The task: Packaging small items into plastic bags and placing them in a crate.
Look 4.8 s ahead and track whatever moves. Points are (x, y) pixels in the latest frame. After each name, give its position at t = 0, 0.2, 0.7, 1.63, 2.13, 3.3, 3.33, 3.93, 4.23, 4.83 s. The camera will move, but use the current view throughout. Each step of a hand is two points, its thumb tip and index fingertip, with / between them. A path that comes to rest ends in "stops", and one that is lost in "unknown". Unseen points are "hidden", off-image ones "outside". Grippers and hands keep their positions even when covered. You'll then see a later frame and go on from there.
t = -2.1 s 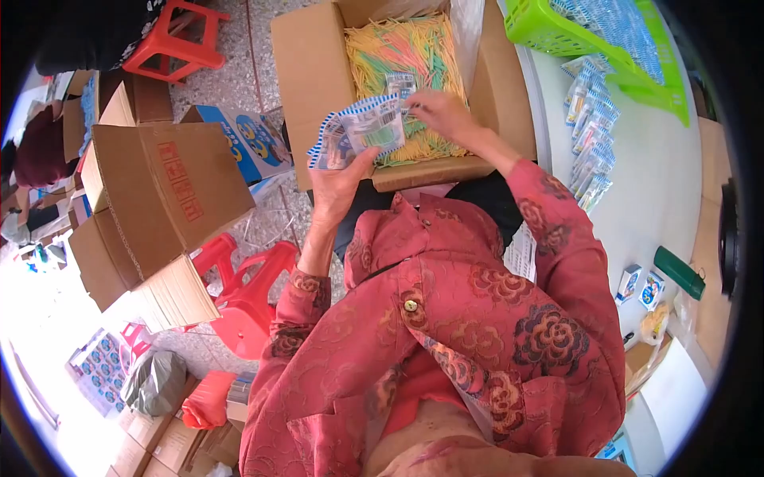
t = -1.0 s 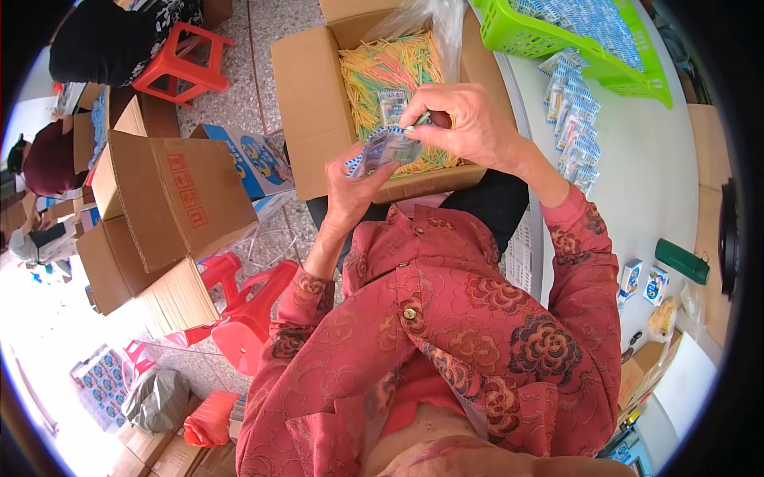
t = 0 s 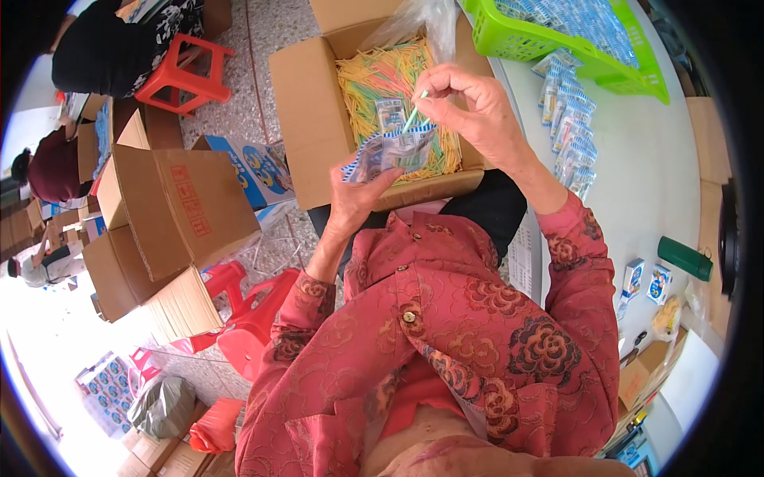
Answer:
clear plastic bag with blue striped edges: (409, 149) (410, 149) (408, 152) (409, 149) (411, 153) (575, 204) stops
clear plastic bag with blue striped edges: (374, 156) (374, 156) (372, 158) (373, 157) (377, 157) (425, 163) (425, 162) (437, 173) (419, 170) (406, 167)
clear plastic bag with blue striped edges: (355, 167) (354, 166) (352, 168) (354, 169) (358, 166) (400, 143) (400, 143) (407, 169) (382, 169) (372, 175)
left hand: (398, 169)/(392, 150) (397, 169)/(392, 150) (395, 171)/(389, 154) (398, 172)/(392, 154) (402, 176)/(392, 151) (425, 162)/(424, 154) (426, 163)/(425, 154) (436, 182)/(435, 165) (419, 182)/(418, 166) (406, 183)/(405, 165)
right hand: (421, 109)/(419, 104) (425, 106)/(424, 100) (421, 109)/(421, 106) (433, 101)/(431, 99) (417, 127)/(417, 124) (577, 202)/(579, 189) (579, 204)/(581, 190) (473, 172)/(479, 142) (427, 160)/(440, 155) (411, 176)/(404, 140)

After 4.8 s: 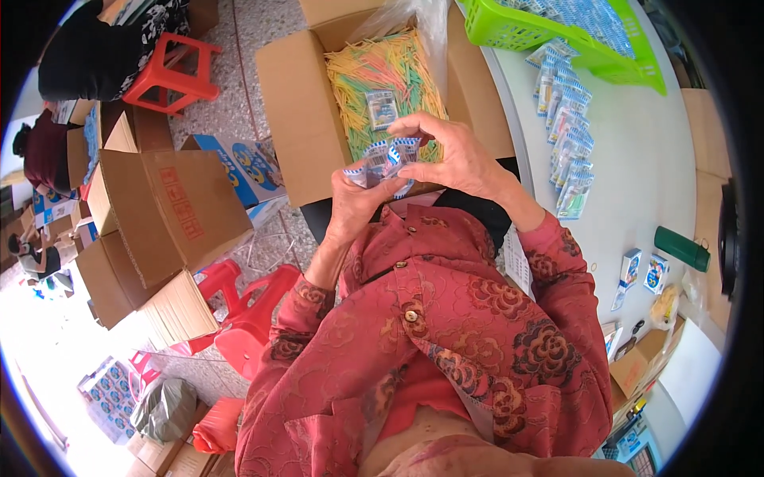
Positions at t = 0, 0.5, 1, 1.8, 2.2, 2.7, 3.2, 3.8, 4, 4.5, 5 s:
clear plastic bag with blue striped edges: (399, 161) (384, 164) (396, 158) (408, 161) (414, 161) (407, 159) (345, 132) (304, 155) (301, 161) (301, 164) (307, 163)
clear plastic bag with blue striped edges: (364, 171) (353, 171) (379, 170) (387, 174) (366, 161) (364, 162) (312, 128) (274, 163) (271, 170) stops
left hand: (400, 177)/(398, 159) (390, 175)/(385, 160) (404, 180)/(395, 177) (414, 183)/(408, 171) (410, 177)/(405, 151) (403, 173)/(400, 152) (355, 139)/(343, 119) (313, 166)/(293, 147) (308, 171)/(287, 151) (306, 174)/(287, 157) (308, 174)/(290, 157)
right hand: (404, 171)/(397, 133) (403, 159)/(395, 140) (414, 150)/(406, 134) (424, 152)/(427, 139) (433, 143)/(439, 137) (435, 159)/(429, 137) (373, 120)/(371, 114) (369, 168)/(373, 167) (363, 167)/(369, 165) (358, 169)/(365, 171) (357, 171)/(366, 166)

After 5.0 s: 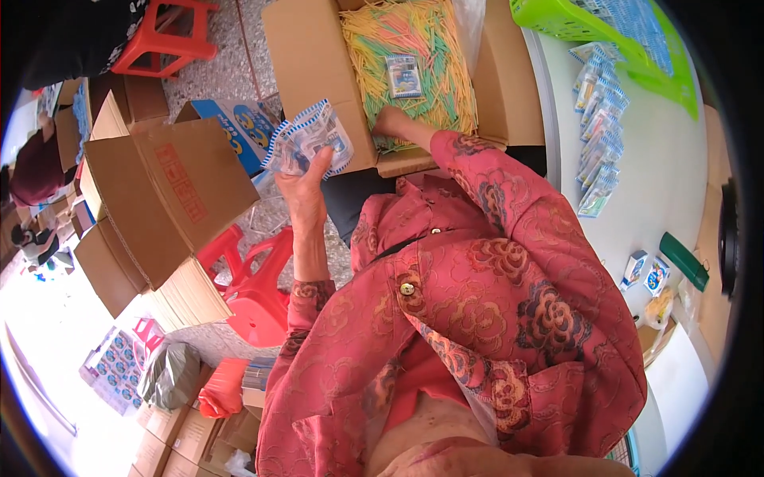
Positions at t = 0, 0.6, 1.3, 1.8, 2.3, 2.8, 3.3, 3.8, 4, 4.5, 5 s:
clear plastic bag with blue striped edges: (325, 137) (323, 141) (356, 140) (403, 135) (419, 136) (422, 135) (446, 121) (449, 102) (450, 100) (451, 100) (439, 80)
clear plastic bag with blue striped edges: (288, 147) (284, 152) (315, 147) (366, 133) (388, 133) (387, 137) (401, 119) (399, 94) stops
bunch of green sticks: hidden hidden (409, 136) (472, 76) (468, 91) (460, 86) (461, 93) (456, 66) (455, 66) (457, 71) (464, 62)
single green stick: hidden hidden hidden hidden hidden hidden hidden hidden (496, 40) (511, 62) (516, 65)
left hand: (326, 151)/(304, 130) (323, 153)/(298, 133) (356, 156)/(337, 130) (400, 146)/(390, 128) (415, 148)/(411, 133) (424, 151)/(417, 139) (445, 138)/(434, 106) (443, 112)/(434, 85) (441, 110)/(431, 81) (444, 113)/(431, 82) (436, 108)/(433, 89)
right hand: (370, 136)/(379, 131) (371, 137)/(377, 134) (401, 141)/(404, 136) (451, 90)/(445, 84) (447, 109)/(443, 103) (439, 107)/(437, 97) (458, 83)/(443, 86) (484, 45)/(452, 39) (495, 42)/(461, 36) (485, 70)/(473, 58) (435, 95)/(445, 83)

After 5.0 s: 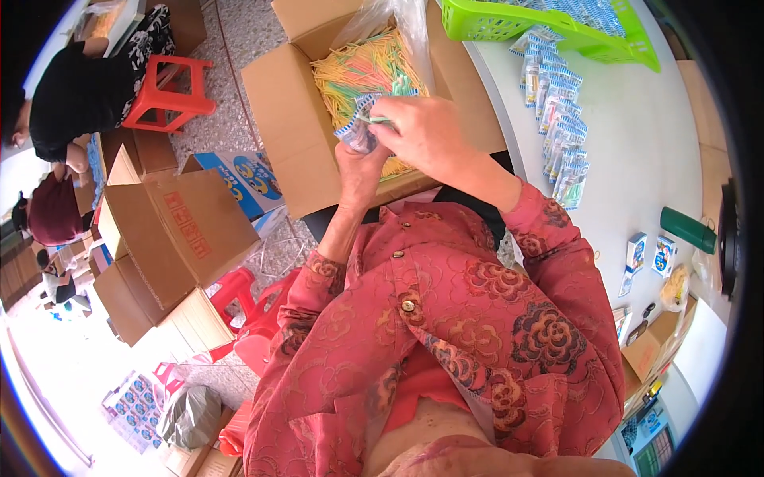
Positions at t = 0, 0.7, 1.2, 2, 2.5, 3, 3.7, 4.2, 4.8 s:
clear plastic bag with blue striped edges: (384, 110) (406, 131) (402, 130) (548, 173) (569, 189) stops
clear plastic bag with blue striped edges: (356, 131) (362, 134) (355, 130) (402, 136) (419, 144) (426, 168) (403, 162) (385, 165) (392, 171)
bunch of green sticks: (402, 88) (407, 102) (403, 103) (549, 181) (572, 206) (572, 206) (572, 206) hidden hidden
single green stick: (434, 77) (441, 79) (465, 85) (582, 163) (608, 191) (569, 171) (465, 133) (414, 157) hidden
left hand: (388, 135)/(383, 119) (402, 143)/(392, 119) (398, 142)/(382, 111) (406, 139)/(412, 134) (426, 148)/(429, 148) (431, 172)/(436, 175) (410, 175)/(408, 172) (396, 174)/(393, 171) (399, 173)/(392, 176)
right hand: (377, 124)/(384, 112) (409, 91)/(407, 87) (426, 100)/(417, 74) (567, 150)/(555, 151) (596, 175)/(593, 168) (433, 161)/(443, 153) (427, 162)/(423, 135) (409, 159)/(391, 148) (404, 163)/(397, 153)

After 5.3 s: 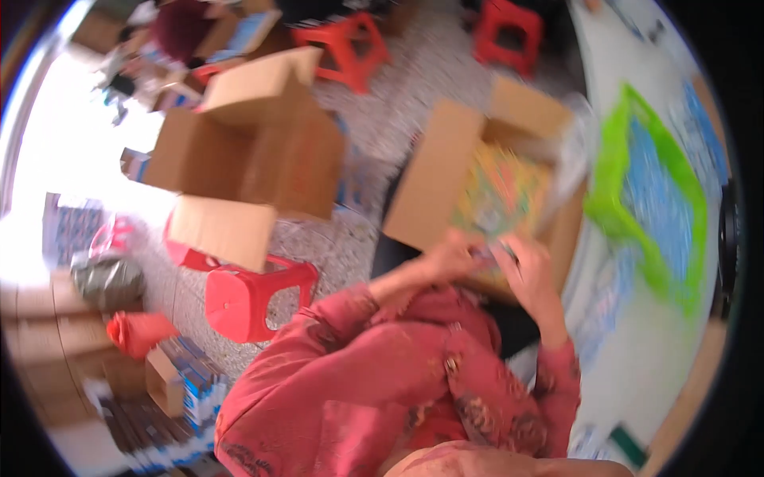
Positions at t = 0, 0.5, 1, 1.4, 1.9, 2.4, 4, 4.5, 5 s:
clear plastic bag with blue striped edges: (486, 254) (422, 203) (418, 210) (416, 209) (418, 211) hidden (468, 245) (473, 246) (478, 251)
left hand: (486, 261)/(481, 254) (429, 214)/(430, 205) (422, 218)/(423, 211) stops
right hand: (499, 249)/(500, 243) (499, 218)/(495, 225) (455, 234)/(457, 242) (445, 239)/(452, 243) (433, 241)/(447, 244) (431, 253)/(440, 253) (518, 225)/(509, 227) (514, 231)/(509, 231) (506, 234)/(503, 236)

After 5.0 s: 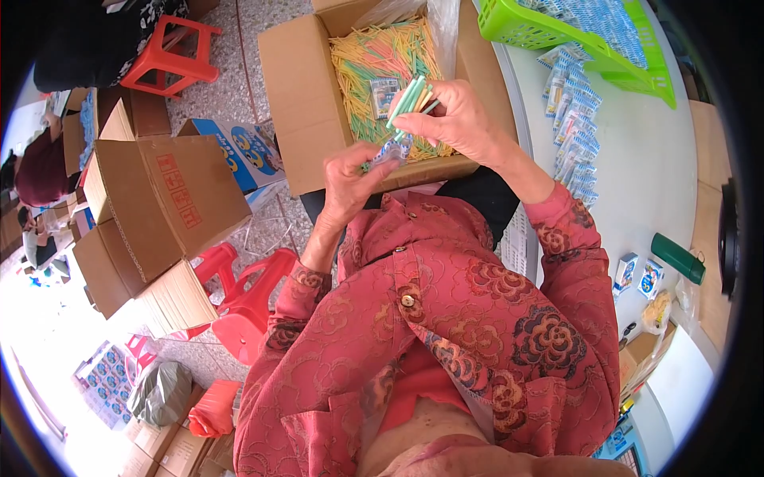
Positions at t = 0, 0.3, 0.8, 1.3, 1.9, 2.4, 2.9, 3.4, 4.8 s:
clear plastic bag with blue striped edges: (392, 150) (392, 151) (397, 149) (394, 152) (391, 154) (388, 133) (396, 130) (397, 129) (458, 149)
bunch of green and yellow sticks: (409, 103) (411, 108) (413, 104) (413, 117) (404, 129) (393, 131) (399, 141) (396, 137) (456, 157)
left hand: (392, 164)/(386, 161) (393, 164)/(386, 162) (398, 165)/(385, 166) (399, 164)/(391, 163) (395, 162)/(387, 162) (394, 154)/(390, 144) (392, 143)/(394, 128) (400, 148)/(399, 130) (448, 164)/(453, 153)
right hand: (398, 122)/(399, 124) (401, 128)/(395, 120) (402, 125)/(398, 122) (402, 130)/(398, 121) (403, 143)/(397, 131) (406, 120)/(383, 107) (418, 127)/(424, 125) (410, 136)/(407, 129) (472, 144)/(456, 133)

